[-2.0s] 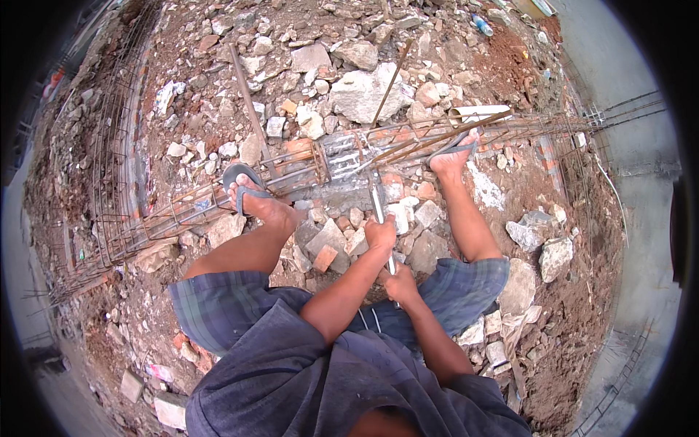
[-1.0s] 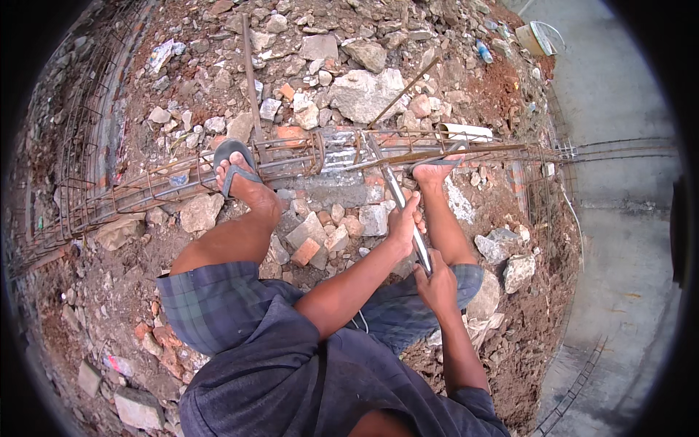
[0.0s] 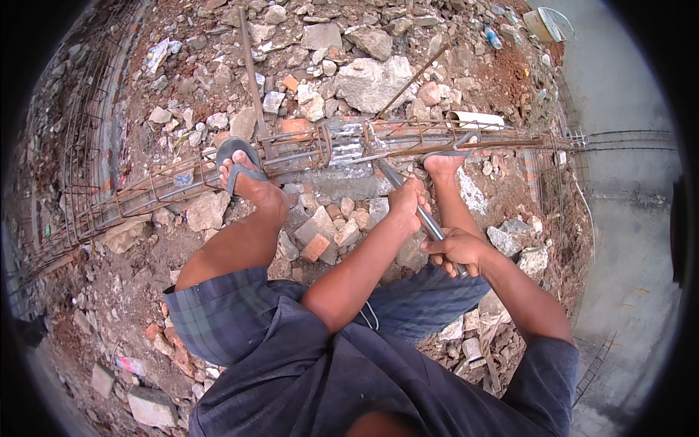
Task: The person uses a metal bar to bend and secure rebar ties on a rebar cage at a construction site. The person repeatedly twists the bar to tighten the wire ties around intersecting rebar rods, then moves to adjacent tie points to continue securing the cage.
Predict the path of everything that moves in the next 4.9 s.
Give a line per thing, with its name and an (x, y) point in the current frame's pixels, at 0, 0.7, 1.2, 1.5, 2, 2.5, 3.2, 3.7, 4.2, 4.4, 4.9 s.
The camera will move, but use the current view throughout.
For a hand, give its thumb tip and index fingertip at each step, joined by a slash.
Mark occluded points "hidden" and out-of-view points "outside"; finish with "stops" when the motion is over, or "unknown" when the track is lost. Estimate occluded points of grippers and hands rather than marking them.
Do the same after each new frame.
silver metal rebar bending bar: (416, 206) (370, 222) (357, 223) (358, 215) (357, 210) (384, 211) (397, 209) (448, 177) (370, 193) (313, 162) (285, 128)
left hand: (413, 176)/(416, 184) (390, 218)/(379, 225) (380, 226)/(374, 237) (380, 219)/(374, 228) (374, 224)/(366, 229) (397, 195)/(395, 208) (357, 238)/(351, 199) (135, 274)/(137, 270) (155, 157)/(154, 163) (102, 59)/(88, 71) (51, 260)/(51, 265)
right hand: (422, 248)/(431, 252) (372, 276)/(377, 272) (360, 269)/(368, 263) (365, 257)/(369, 256) (363, 258)/(368, 256) (386, 251)/(386, 251) (406, 245)/(408, 245) (483, 222)/(487, 210) (446, 219)/(443, 208) (369, 198)/(373, 192) (331, 170)/(336, 168)

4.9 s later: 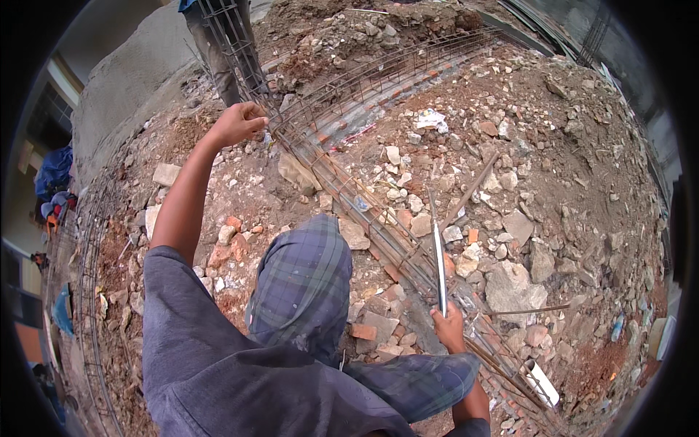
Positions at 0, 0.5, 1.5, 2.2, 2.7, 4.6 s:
silver metal rebar bending bar: (439, 257) (465, 262) (331, 148) (343, 159) (332, 170) (332, 170)
left hand: (261, 121)/(255, 120) (240, 189)/(236, 184) (207, 201)/(199, 189) (211, 206)/(202, 195) (212, 119)/(207, 110) (209, 1)/outside
right hand: (430, 309)/(433, 312) (464, 310)/(469, 306) (309, 155)/(320, 155) (326, 164)/(339, 168) (314, 135)/(334, 138) unknown

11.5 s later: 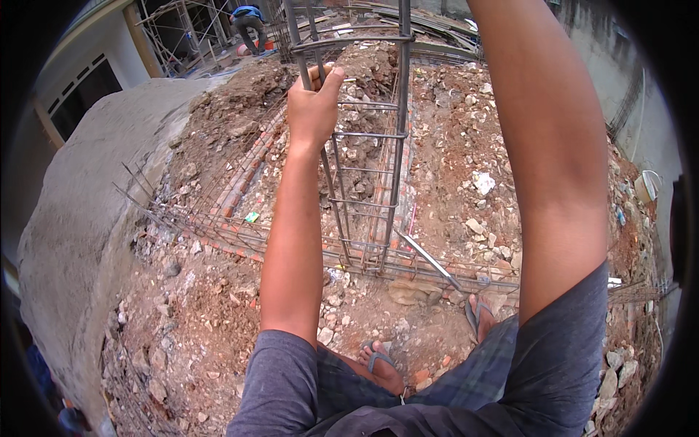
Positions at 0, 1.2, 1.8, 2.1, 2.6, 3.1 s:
left hand: (339, 69)/(332, 72) (292, 59)/(329, 71) (294, 55)/(332, 74) (339, 59)/(332, 72) (356, 69)/(331, 75) (350, 70)/(327, 77)

